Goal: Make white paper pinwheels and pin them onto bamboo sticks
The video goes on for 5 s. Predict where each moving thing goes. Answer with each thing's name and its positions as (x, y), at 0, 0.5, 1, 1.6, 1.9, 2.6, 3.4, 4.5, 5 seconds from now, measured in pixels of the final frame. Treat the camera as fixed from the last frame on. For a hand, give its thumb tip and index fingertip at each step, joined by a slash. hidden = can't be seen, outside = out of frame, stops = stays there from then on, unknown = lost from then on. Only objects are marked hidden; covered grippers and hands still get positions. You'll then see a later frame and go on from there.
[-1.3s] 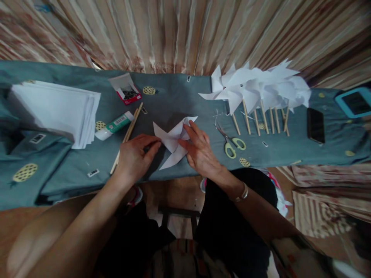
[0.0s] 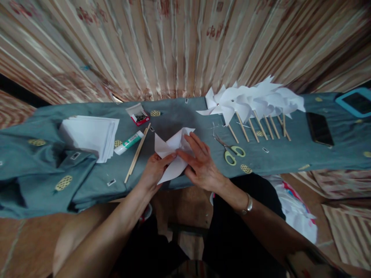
white paper pinwheel: (174, 151) (174, 152) (175, 152) (184, 155) (186, 156) (183, 154) (54, 110) (65, 109) (68, 110)
left hand: (180, 153)/(177, 151) (180, 153)/(177, 150) (179, 153)/(177, 151) (189, 158)/(183, 152) (188, 158)/(183, 148) (185, 155)/(181, 147) (64, 112)/(56, 114) (72, 113)/(67, 114) (74, 113)/(68, 112)
right hand: (189, 164)/(174, 153) (186, 172)/(175, 153) (185, 170)/(177, 151) (188, 156)/(190, 137) (185, 158)/(189, 135) (185, 156)/(189, 135) (144, 118)/(142, 120) (137, 116)/(134, 113) (137, 113)/(134, 113)

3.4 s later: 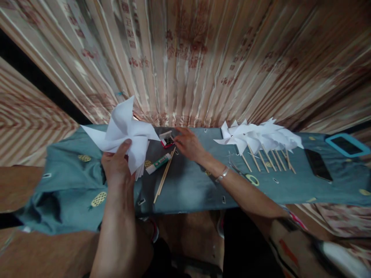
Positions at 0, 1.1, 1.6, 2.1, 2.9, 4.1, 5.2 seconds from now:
white paper pinwheel: (126, 137) (135, 137) (137, 138) (162, 141) (193, 153) (209, 165) (207, 165)
left hand: (133, 139)/(126, 140) (140, 141)/(134, 140) (143, 140)/(136, 139) (166, 143)/(159, 144) (196, 155)/(191, 153) (214, 167)/(208, 163) (215, 169)/(207, 164)
right hand: (177, 143)/(173, 144) (167, 140)/(163, 136) (169, 138)/(165, 137) (204, 157)/(203, 160) (216, 166)/(215, 168) (214, 169)/(215, 171) (212, 170)/(213, 171)

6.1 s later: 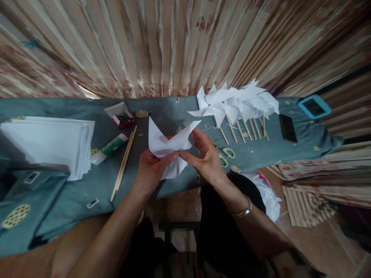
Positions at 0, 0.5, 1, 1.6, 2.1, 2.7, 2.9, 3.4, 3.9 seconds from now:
white paper pinwheel: (174, 149) (179, 153) stops
left hand: (181, 153)/(174, 146) (184, 157)/(177, 146) (181, 156)/(176, 150) (181, 156)/(175, 153) (182, 156)/(175, 153) (178, 155)/(174, 153) (177, 155)/(174, 152) (180, 156)/(174, 152) (179, 157)/(174, 155)
right hand: (178, 154)/(189, 129) (182, 159)/(190, 127) (180, 157)/(188, 131) (178, 156)/(185, 133) (178, 156)/(184, 135) (178, 155)/(184, 138) stops

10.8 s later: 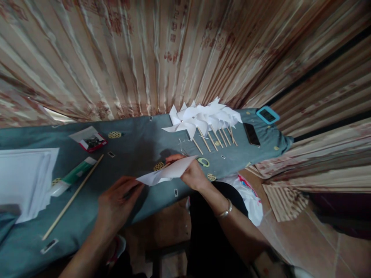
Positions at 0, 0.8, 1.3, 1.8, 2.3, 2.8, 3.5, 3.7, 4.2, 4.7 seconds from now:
white paper pinwheel: hidden (162, 177) (167, 178) (168, 179) (168, 180) (168, 181) (168, 182) (167, 182) (166, 185) (167, 186)
bamboo stick: hidden (133, 187) (133, 188) (133, 189) (132, 190) (132, 190) (132, 191) (132, 191) (131, 193) (131, 195)
left hand: (141, 184)/(143, 185) (144, 185)/(145, 186) (140, 187)/(147, 182) (139, 188)/(146, 182) (139, 188)/(146, 183) (139, 189)/(147, 185) (141, 189)/(147, 184) (141, 188)/(147, 188) (139, 192)/(146, 189) (138, 193)/(144, 188)

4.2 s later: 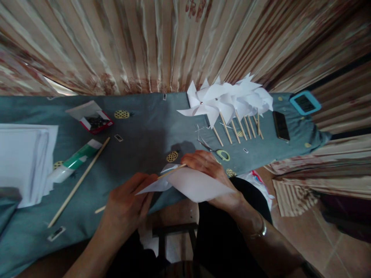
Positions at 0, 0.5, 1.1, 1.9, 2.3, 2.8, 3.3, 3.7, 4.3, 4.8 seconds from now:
white paper pinwheel: (184, 181) (186, 184) (182, 170) (157, 134) (136, 122) (150, 119) (155, 114) (169, 124) (170, 123) (174, 125)
bamboo stick: (142, 188) (142, 190) (150, 183) (151, 171) (142, 171) (151, 165) (155, 161) (163, 167) (164, 167) (165, 169)
metal thumbtack: hidden hidden hidden (158, 134) (137, 122) (151, 119) (156, 114) (170, 124) (171, 123) (174, 125)
left hand: (152, 186)/(159, 184) (150, 188)/(158, 183) (156, 181)/(165, 179) (155, 164)/(159, 167) (145, 157)/(151, 158) (151, 162)/(155, 156) (160, 169)/(156, 162) (167, 172)/(162, 166) (168, 172)/(165, 165) (170, 174)/(165, 168)
right hand: (184, 178)/(177, 166) (185, 179)/(177, 166) (186, 172)/(184, 142) (202, 139)/(201, 130) (145, 202)/(148, 203) (149, 191)/(149, 196) (174, 168)/(175, 171) (193, 141)/(189, 130) (180, 153)/(181, 152) (198, 136)/(201, 122)

